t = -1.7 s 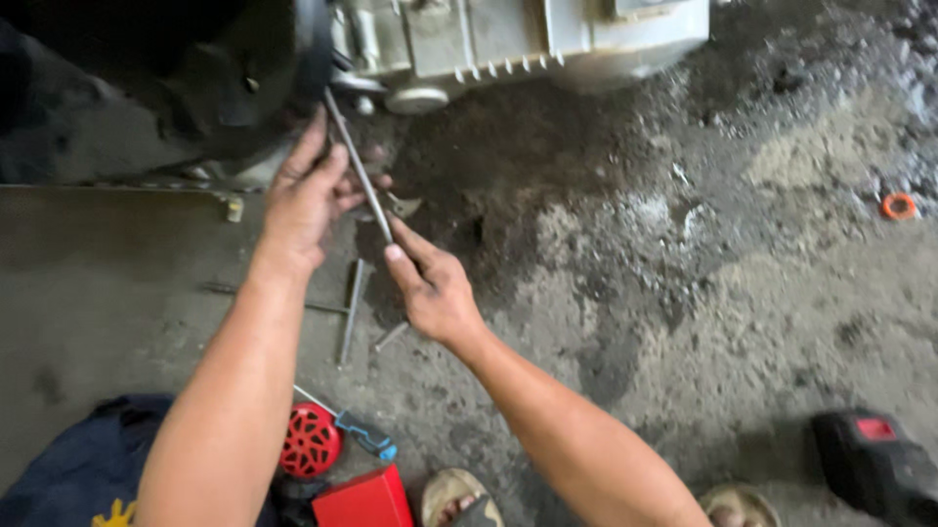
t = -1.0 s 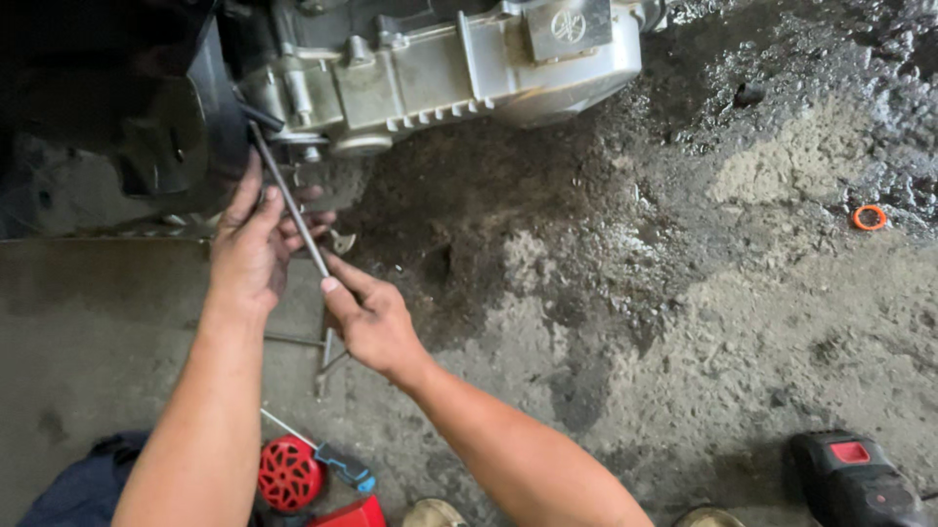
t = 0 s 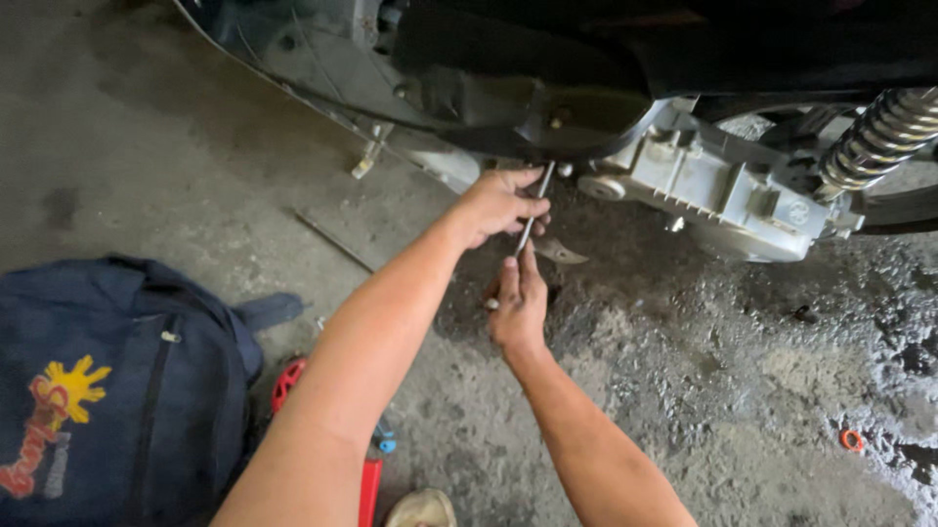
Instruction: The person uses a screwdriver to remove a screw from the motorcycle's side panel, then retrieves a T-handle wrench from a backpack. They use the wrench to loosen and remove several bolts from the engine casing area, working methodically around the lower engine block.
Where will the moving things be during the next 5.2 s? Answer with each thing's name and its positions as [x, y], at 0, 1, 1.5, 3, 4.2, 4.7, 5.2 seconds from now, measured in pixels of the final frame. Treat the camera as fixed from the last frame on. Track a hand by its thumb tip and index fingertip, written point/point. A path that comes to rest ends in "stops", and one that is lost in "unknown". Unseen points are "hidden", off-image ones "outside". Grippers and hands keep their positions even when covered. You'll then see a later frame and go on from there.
left hand: [544, 205]/[548, 172] [545, 190]/[552, 181] [556, 190]/[555, 189] [542, 176]/[547, 178] [546, 173]/[555, 173] stops
right hand: [505, 257]/[524, 229] [510, 245]/[509, 225] [512, 238]/[510, 218] [503, 217]/[508, 210] [517, 215]/[519, 203] stops

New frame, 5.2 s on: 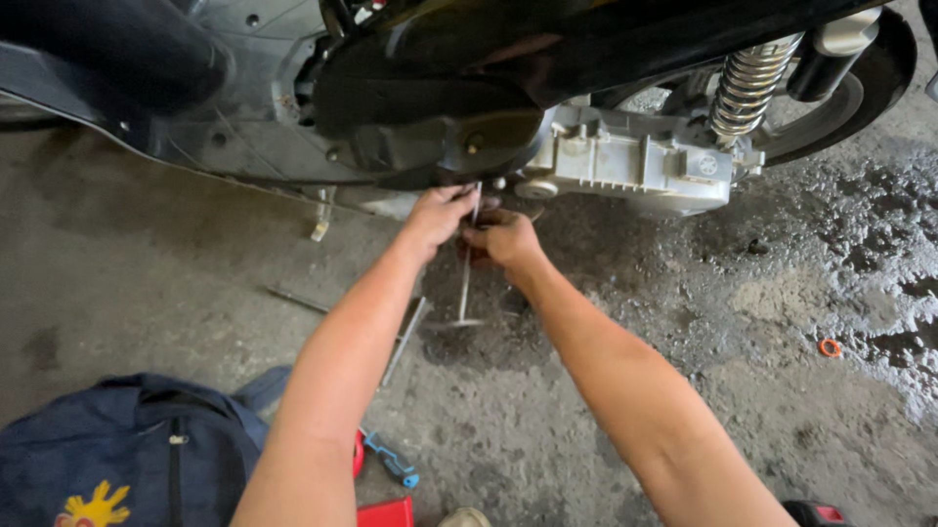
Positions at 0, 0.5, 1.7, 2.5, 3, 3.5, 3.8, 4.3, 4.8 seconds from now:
thicker steel T-handle wrench: [469, 253] [488, 253] [484, 261] [479, 299] [529, 388] [632, 353] [687, 331] [691, 303] [689, 296]
left hand: [485, 188]/[492, 185] [508, 192]/[472, 161] [510, 182]/[500, 152] [516, 228]/[494, 201] [364, 345]/[339, 338] [473, 326]/[451, 311] [607, 287]/[584, 282] [602, 204]/[635, 198] [601, 207]/[631, 188]
right hand: [467, 231]/[466, 223] [479, 229]/[475, 220] [474, 228]/[475, 210] [467, 308]/[471, 287] [513, 385]/[512, 361] [649, 378]/[650, 386] [692, 359]/[695, 374] [691, 329]/[680, 335] [691, 315]/[678, 322]

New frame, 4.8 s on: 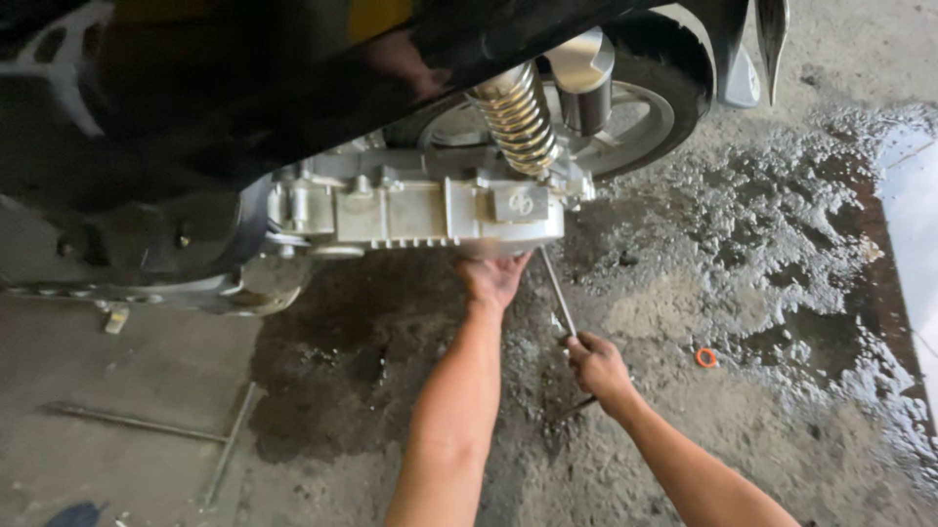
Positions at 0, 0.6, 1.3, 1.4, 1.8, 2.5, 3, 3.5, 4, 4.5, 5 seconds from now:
thicker steel T-handle wrench: [567, 319] [554, 317] [568, 313] [563, 313] [561, 315] [522, 317] [509, 316] [499, 313] [491, 319] [485, 312] [483, 318]
left hand: [459, 236]/[490, 210] [477, 234]/[509, 217] [460, 238]/[484, 215] [460, 239]/[486, 215] [454, 240]/[476, 218] [447, 229]/[465, 211] [448, 231]/[462, 215] [491, 332]/[483, 343] [467, 393]/[467, 386] [486, 371]/[474, 333] [493, 345]/[505, 340]
right hand: [570, 341]/[561, 348] [555, 329]/[542, 337] [570, 335]/[556, 344] [566, 336]/[553, 343] [564, 336]/[551, 344] [526, 332]/[516, 340] [507, 325]/[495, 335] [494, 320]/[492, 325] [493, 367]/[501, 376] [488, 379]/[492, 378] [476, 326]/[470, 331]

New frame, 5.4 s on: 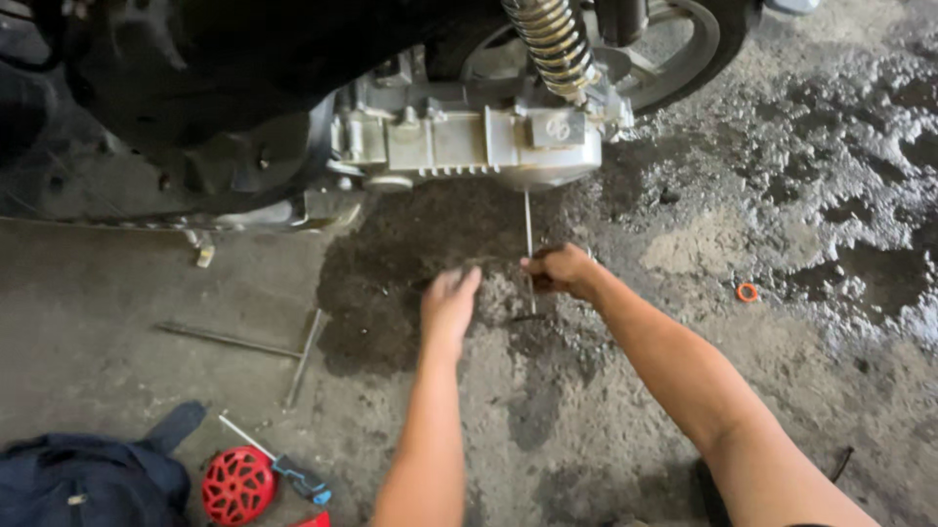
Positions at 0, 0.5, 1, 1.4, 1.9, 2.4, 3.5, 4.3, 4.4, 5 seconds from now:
thicker steel T-handle wrench: [529, 253] [534, 255] [533, 260] [529, 252] [579, 266] [615, 310] [592, 305] [571, 278] [568, 275] [577, 282]
left hand: [477, 271]/[461, 271] [544, 222]/[527, 224] [538, 215]/[538, 224] [535, 195]/[533, 201] [530, 185]/[531, 179] [531, 179]/[519, 161] [521, 171]/[514, 162] [510, 174]/[507, 167] [502, 172]/[502, 168] [520, 177]/[508, 167]
right hand: [516, 256]/[518, 263] [519, 260]/[512, 265] [530, 316]/[544, 328] [535, 267]/[514, 266] [579, 308]/[582, 326] [619, 351]/[627, 370] [601, 349]/[617, 369] [596, 326]/[603, 320] [594, 325]/[600, 323] [604, 328]/[608, 326]

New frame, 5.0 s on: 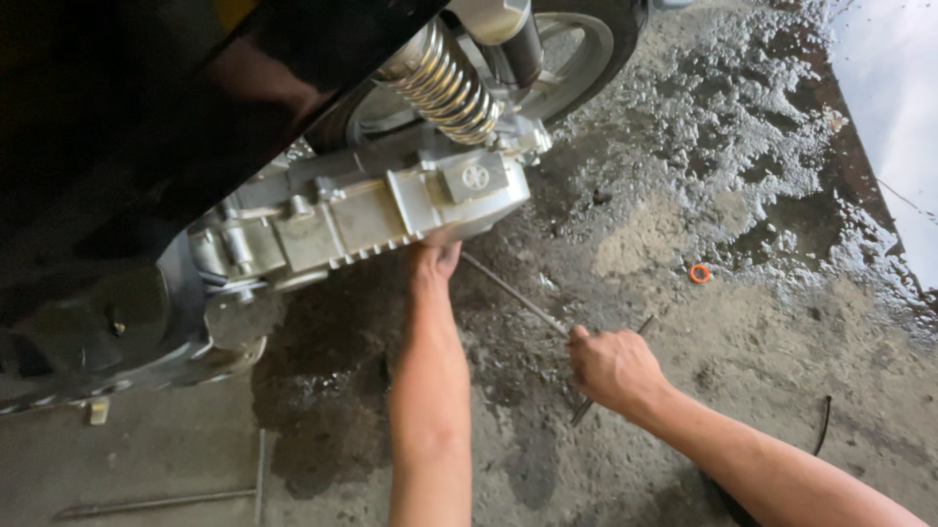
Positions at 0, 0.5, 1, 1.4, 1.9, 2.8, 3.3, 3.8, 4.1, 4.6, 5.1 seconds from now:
thicker steel T-handle wrench: [536, 312] [556, 315] [557, 316] [560, 316] [557, 319] stops
right hand: [577, 355]/[581, 350] [589, 353]/[598, 353] [588, 357]/[601, 354] stops

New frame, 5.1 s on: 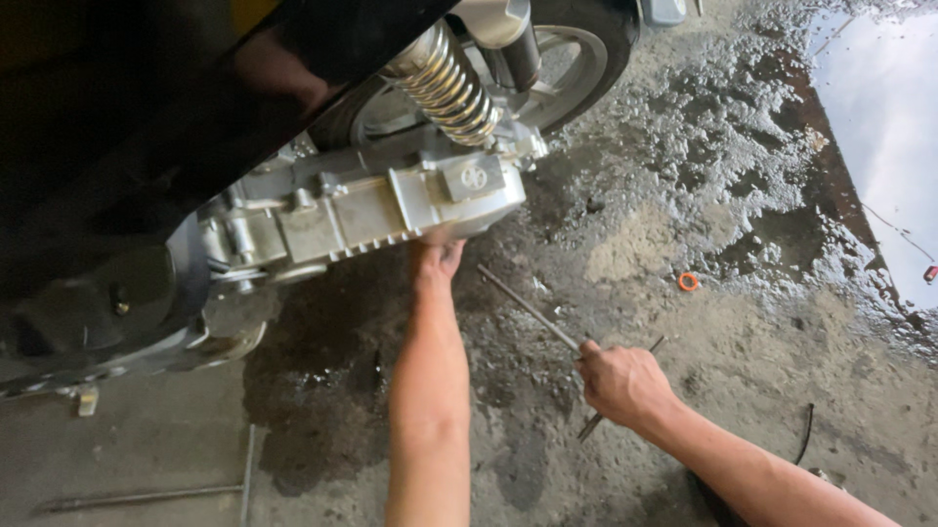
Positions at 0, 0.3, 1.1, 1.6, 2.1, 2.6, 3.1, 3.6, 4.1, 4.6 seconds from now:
thicker steel T-handle wrench: [550, 325] [551, 324] [469, 387] outside outside stops
thinner steel T-handle wrench: [150, 498] [150, 498] [150, 498] [150, 498] [154, 491] [274, 440] [455, 330] [432, 355] [402, 347] [418, 326]
left hand: [446, 216]/[434, 200] [447, 210]/[437, 195] [367, 415]/[367, 405] outside outside [174, 487]/[152, 494] [275, 283]/[301, 264] [231, 278]/[246, 245] [222, 281]/[253, 241] [265, 267]/[287, 228]
right hand: [580, 366]/[590, 364] [581, 367]/[593, 364] [513, 406]/[513, 392] outside/[343, 513] [218, 510]/[202, 472] [298, 454]/[305, 444] [488, 383]/[487, 374] [463, 413]/[460, 407] [430, 396]/[427, 385] [438, 385]/[436, 379]

